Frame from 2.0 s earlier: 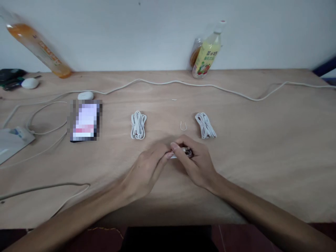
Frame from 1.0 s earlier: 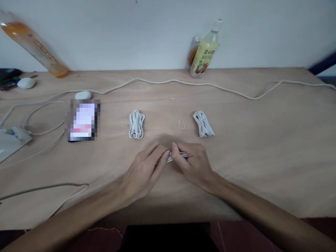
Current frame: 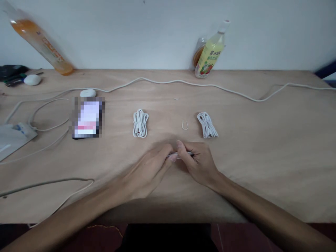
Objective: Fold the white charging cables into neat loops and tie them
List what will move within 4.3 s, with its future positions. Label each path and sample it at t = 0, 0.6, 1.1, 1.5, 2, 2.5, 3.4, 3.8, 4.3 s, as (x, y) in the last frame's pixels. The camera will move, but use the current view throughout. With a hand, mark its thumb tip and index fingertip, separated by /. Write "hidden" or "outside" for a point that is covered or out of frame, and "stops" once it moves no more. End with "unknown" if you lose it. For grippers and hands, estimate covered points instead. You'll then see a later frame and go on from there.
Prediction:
left hand: (176, 155)/(177, 163) (171, 153)/(170, 156) (177, 156)/(175, 172) (177, 161)/(173, 167) (177, 158)/(172, 157) (176, 157)/(172, 156) (176, 156)/(174, 163) (173, 150)/(177, 145) (176, 153)/(171, 156)
right hand: (176, 144)/(186, 161) (174, 140)/(186, 157) (175, 149)/(178, 161) (176, 143)/(181, 163) (174, 143)/(186, 161) (177, 142)/(186, 157) (179, 144)/(184, 160) (176, 140)/(181, 158) (176, 142)/(186, 159)

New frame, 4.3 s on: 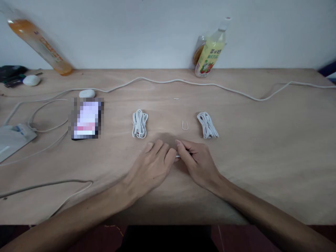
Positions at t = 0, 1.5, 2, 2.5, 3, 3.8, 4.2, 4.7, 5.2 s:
white charging cable: (176, 156) (176, 156) (178, 157) (176, 158) (176, 162) (177, 166) (178, 164) (178, 163) (177, 161)
left hand: (175, 154)/(171, 157) (176, 156)/(174, 148) (176, 157)/(173, 156) (176, 160)/(171, 167) (179, 153)/(175, 173) (188, 162)/(176, 174) (185, 159)/(174, 173) (183, 160)/(174, 177) unknown
right hand: (175, 143)/(185, 160) (174, 141)/(184, 158) (174, 142)/(186, 158) (175, 144)/(186, 162) (179, 145)/(182, 163) (177, 150)/(183, 167) (177, 148)/(183, 165) (176, 146)/(183, 163) (176, 146)/(183, 163)

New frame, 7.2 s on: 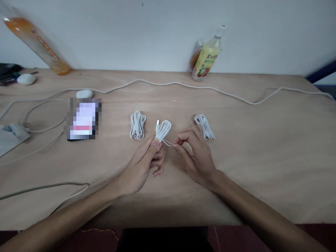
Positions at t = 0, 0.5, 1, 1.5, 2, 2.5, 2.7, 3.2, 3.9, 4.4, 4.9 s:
white charging cable: (159, 139) (164, 143) (166, 145) (167, 146) (166, 147) (167, 147) (166, 148) (166, 147) (165, 147) (158, 151) (159, 152)
left hand: (165, 137)/(158, 155) (171, 143)/(168, 158) (170, 145)/(163, 162) (172, 147)/(162, 163) (173, 148)/(161, 165) (172, 144)/(157, 168) (169, 143)/(158, 168) (168, 145)/(157, 167) (165, 143)/(167, 152) (169, 142)/(165, 150) (172, 143)/(163, 148)
right hand: (174, 142)/(173, 148) (173, 142)/(171, 147) (174, 142)/(172, 148) (171, 145)/(180, 142) (169, 146)/(181, 140) (166, 149)/(178, 135) (166, 152)/(162, 142) (167, 150)/(167, 152) (164, 150)/(172, 155) (160, 152)/(165, 158) (160, 151)/(165, 157)

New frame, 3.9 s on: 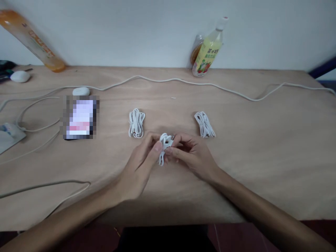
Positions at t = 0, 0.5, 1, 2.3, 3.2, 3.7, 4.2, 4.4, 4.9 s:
white charging cable: (164, 146) (158, 150) (158, 151) (171, 149) (167, 142) (167, 148) (167, 149) (167, 149) (166, 146)
left hand: (165, 141)/(167, 151) (169, 141)/(164, 148) (172, 142)/(163, 147) (167, 150)/(174, 143) (159, 144)/(169, 130) (167, 153)/(170, 147) (170, 143)/(171, 133) (171, 145)/(167, 133) (170, 148)/(163, 131)
right hand: (163, 149)/(171, 154) (159, 151)/(164, 157) (160, 149)/(164, 156) (169, 142)/(173, 146) (170, 141)/(174, 148) (167, 143)/(172, 148) (169, 145)/(173, 151) (169, 144)/(172, 149) (169, 142)/(172, 146)

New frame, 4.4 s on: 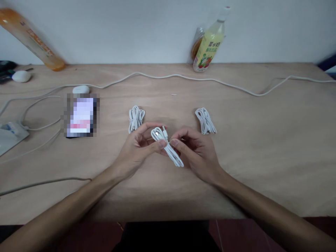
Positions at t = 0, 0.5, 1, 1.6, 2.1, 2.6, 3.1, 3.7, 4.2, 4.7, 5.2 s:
white charging cable: (167, 146) (165, 142) (166, 143) (166, 145) (166, 146) (170, 144) (173, 145) (170, 139) (166, 140) (168, 143) (169, 146)
left hand: (170, 141)/(167, 129) (169, 144)/(163, 127) (173, 146)/(162, 129) (172, 147)/(164, 129) (172, 150)/(166, 130) (155, 136)/(162, 120) (164, 151)/(173, 145) (170, 147)/(169, 140) (171, 145)/(161, 119) (174, 148)/(165, 127) (175, 153)/(167, 132)
right hand: (169, 140)/(172, 146) (169, 138)/(172, 142) (168, 138)/(171, 142) (168, 140)/(172, 144) (169, 142)/(170, 146) (169, 139)/(174, 145) (170, 136)/(174, 144) (168, 140)/(174, 145) (173, 133)/(173, 143) (170, 139)/(175, 145) (167, 146)/(176, 148)

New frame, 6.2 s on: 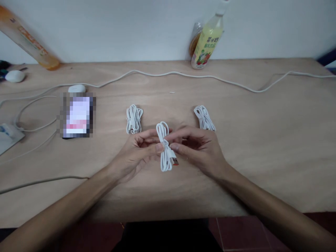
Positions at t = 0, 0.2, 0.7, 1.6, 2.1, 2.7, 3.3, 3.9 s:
white charging cable: (165, 146) (166, 148) (165, 148) (164, 143) (172, 144) (173, 142) stops
left hand: (171, 147)/(171, 133) (171, 147)/(172, 138) (170, 144)/(168, 144) (168, 140)/(169, 136) (173, 142)/(174, 139) (166, 142)/(172, 142) (160, 147)/(170, 145) (162, 144)/(165, 145)
right hand: (167, 147)/(165, 140) (167, 149)/(165, 144) (166, 148)/(163, 146) (177, 134)/(173, 125) (172, 134)/(173, 141) (170, 133)/(179, 140) (170, 133)/(179, 142) (169, 137)/(173, 141)

